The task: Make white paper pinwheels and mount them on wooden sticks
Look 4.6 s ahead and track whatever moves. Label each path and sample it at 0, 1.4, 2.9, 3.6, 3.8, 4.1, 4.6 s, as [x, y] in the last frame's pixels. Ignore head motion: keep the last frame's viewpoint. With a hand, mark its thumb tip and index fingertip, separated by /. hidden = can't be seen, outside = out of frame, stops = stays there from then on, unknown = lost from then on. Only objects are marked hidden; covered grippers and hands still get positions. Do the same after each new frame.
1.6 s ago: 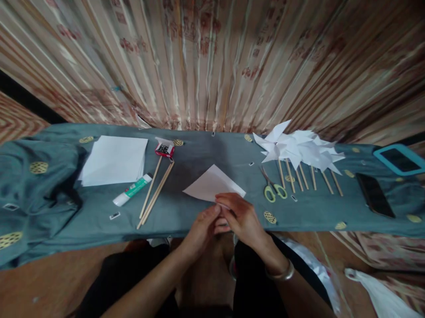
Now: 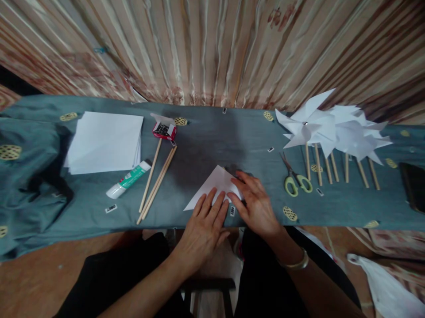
white square paper sheet: [215, 185] [226, 191] [228, 196] [227, 207] [225, 209] [219, 201] [214, 195]
left hand: [228, 230]/[232, 203] [205, 204]/[212, 199] [199, 210]/[209, 202] [208, 223]/[220, 216] [206, 228]/[217, 220] [202, 223]/[203, 217] [219, 241]/[232, 223]
right hand: [231, 195]/[229, 180] [243, 196]/[242, 189] [255, 201]/[249, 186] [253, 220]/[239, 205] [248, 224]/[236, 220] [240, 208]/[235, 197] [234, 196]/[233, 182]

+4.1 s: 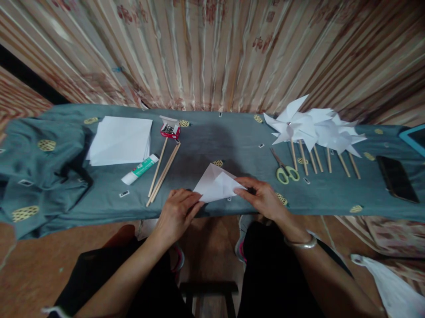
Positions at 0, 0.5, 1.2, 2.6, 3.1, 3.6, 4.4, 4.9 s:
white square paper sheet: [216, 185] [212, 181] [213, 180] [214, 180] [216, 184] [214, 183] [223, 187] [219, 167]
left hand: [202, 202]/[203, 199] [217, 216]/[228, 200] [219, 214]/[223, 193] [216, 214]/[221, 193] [188, 225]/[194, 201] [188, 229]/[180, 199] [203, 204]/[207, 206] [217, 183]/[209, 177]
right hand: [235, 191]/[230, 183] [230, 182]/[229, 172] [229, 178]/[229, 168] [228, 188]/[233, 168] [251, 183]/[252, 168] [237, 186]/[235, 180] [258, 185]/[255, 185] [285, 172]/[286, 163]

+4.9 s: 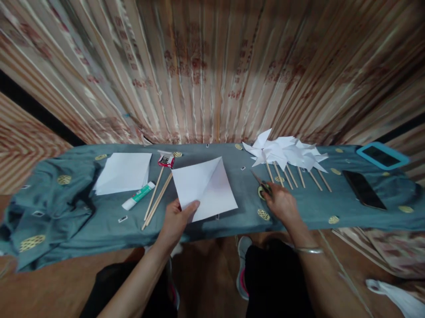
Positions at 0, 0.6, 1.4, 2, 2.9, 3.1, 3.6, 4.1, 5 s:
white square paper sheet: [204, 188] [192, 173] [183, 168] [183, 163] [194, 167] [194, 168] [194, 169] stops
green-handled scissors: [263, 186] [245, 195] [231, 192] [224, 203] [224, 201] [224, 202] [223, 202] [224, 203] [220, 202]
left hand: [202, 201]/[197, 197] [184, 185]/[181, 181] [173, 175]/[168, 170] [175, 171]/[172, 166] [184, 174]/[181, 169] [184, 175]/[180, 169] stops
right hand: [264, 190]/[265, 182] [251, 199]/[248, 193] [225, 196]/[226, 191] [224, 214]/[216, 199] [223, 211]/[216, 200] [223, 212]/[216, 201] [223, 214]/[216, 202] [223, 215]/[216, 202] [219, 215]/[213, 202]

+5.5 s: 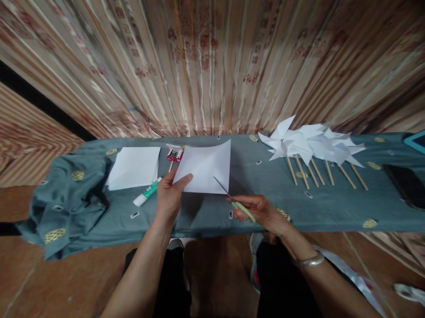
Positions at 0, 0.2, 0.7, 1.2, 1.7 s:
white square paper sheet: [205, 168] [205, 169] [209, 171] [212, 172] [214, 173]
left hand: [194, 175]/[187, 165] [194, 175]/[188, 167] [197, 175]/[192, 168] [200, 179]/[195, 170] [202, 180]/[196, 171]

